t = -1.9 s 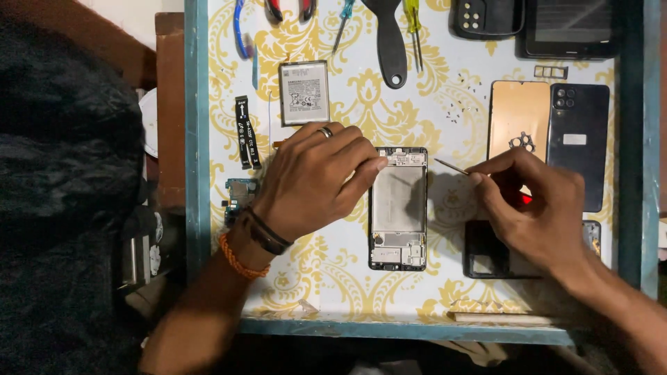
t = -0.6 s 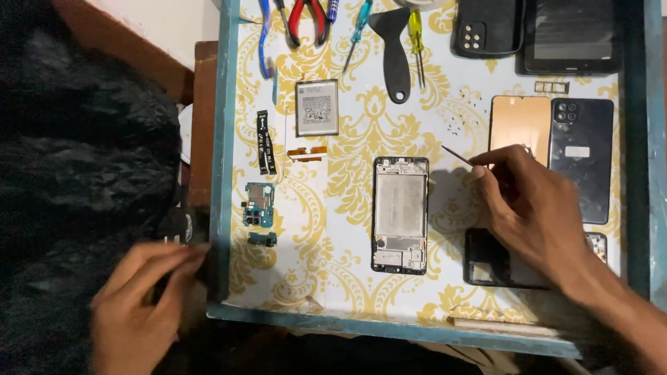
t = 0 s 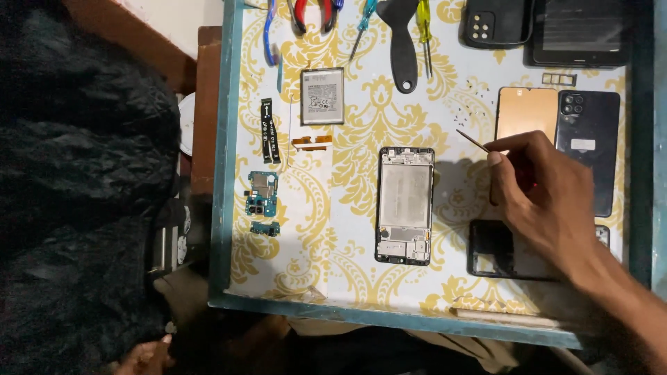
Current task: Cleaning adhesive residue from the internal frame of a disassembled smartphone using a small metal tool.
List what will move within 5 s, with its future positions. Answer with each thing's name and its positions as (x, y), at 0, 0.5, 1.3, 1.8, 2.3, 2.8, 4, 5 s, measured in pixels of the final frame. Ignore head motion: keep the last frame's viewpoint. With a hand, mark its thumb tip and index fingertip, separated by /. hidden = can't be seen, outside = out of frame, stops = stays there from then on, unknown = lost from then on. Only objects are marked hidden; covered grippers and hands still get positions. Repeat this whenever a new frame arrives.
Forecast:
red-handled small screwdriver: (496, 155) (501, 151) (491, 157) (467, 175) (478, 164) (479, 161) (489, 183) (502, 174)
left hand: (168, 336)/(168, 350) (194, 361)/(193, 357) (389, 212)/(410, 146) (390, 208)/(412, 151) (387, 194)/(393, 174) (377, 189)/(389, 168) (386, 244)/(407, 158) (410, 210)/(421, 150)
right hand: (494, 156)/(496, 152) (499, 151)/(499, 148) (487, 158)/(488, 153) (453, 182)/(459, 168) (468, 166)/(460, 159) (474, 161)/(457, 155) (488, 187)/(493, 183) (498, 176)/(513, 168)

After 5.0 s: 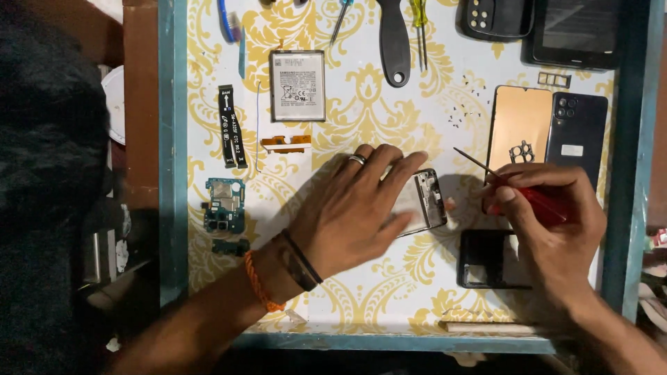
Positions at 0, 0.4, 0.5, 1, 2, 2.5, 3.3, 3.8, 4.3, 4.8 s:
smartphone internal frame with silver plate: (401, 208) (401, 218) (392, 215) (385, 212) (382, 219) stops
red-handled small screwdriver: (508, 187) (495, 207) (481, 215) (447, 218) (413, 211) (479, 231) (426, 204) (415, 214) (413, 220) (412, 222)
black phone housing shell: (511, 260) (511, 260) (511, 260) (511, 260) (511, 260) (519, 273) (536, 266) stops
left hand: (403, 224)/(419, 158) (369, 240)/(410, 178) (357, 233)/(387, 179) (347, 203)/(374, 149) (357, 220)/(381, 162) stops
right hand: (504, 190)/(520, 182) (488, 208)/(483, 196) (468, 213)/(457, 200) (439, 226)/(430, 211) (409, 224)/(400, 212) (473, 246)/(471, 227) (425, 220)/(414, 194) (406, 226)/(403, 215) (410, 228)/(404, 223) (412, 231)/(409, 228)

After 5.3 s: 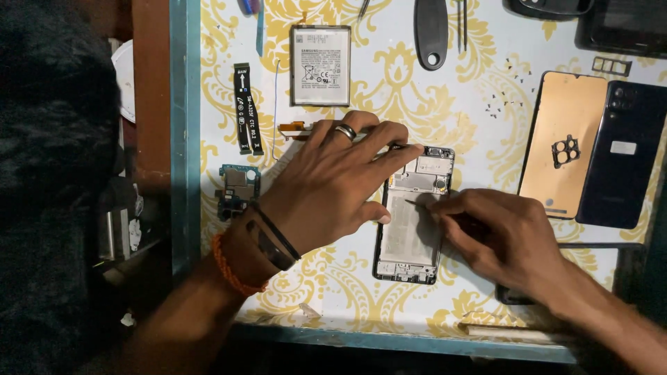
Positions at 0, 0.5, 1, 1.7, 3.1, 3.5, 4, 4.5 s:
red-handled small screwdriver: (443, 210) (441, 211) (440, 214) (440, 236) (435, 230) stops
right hand: (441, 220)/(432, 214) (437, 218)/(427, 214) (431, 221)/(427, 219) (435, 242)/(433, 242) (435, 237)/(427, 235) (430, 237)/(423, 235) stops

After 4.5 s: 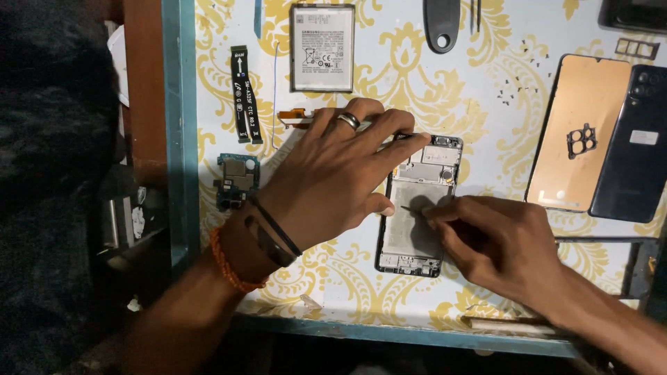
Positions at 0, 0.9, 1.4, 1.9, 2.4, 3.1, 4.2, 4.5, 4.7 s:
red-handled small screwdriver: (439, 217) (444, 211) (445, 207) (446, 209) (447, 198) (445, 211) (446, 206) (445, 198) (444, 210)
right hand: (436, 224)/(428, 223) (447, 218)/(436, 219) (447, 208)/(438, 212) (447, 210)/(437, 211) (446, 206)/(437, 202) (446, 213)/(433, 215) (450, 210)/(434, 209) (445, 206)/(432, 204) (445, 212)/(436, 217)

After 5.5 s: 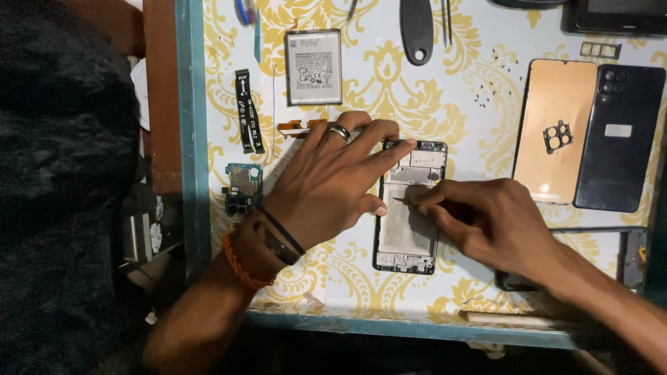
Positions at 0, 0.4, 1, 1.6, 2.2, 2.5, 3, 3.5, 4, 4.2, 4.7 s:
red-handled small screwdriver: (431, 206) (432, 203) (430, 211) (432, 199) (429, 208) (433, 201) (432, 201) (433, 208) (433, 212) stops

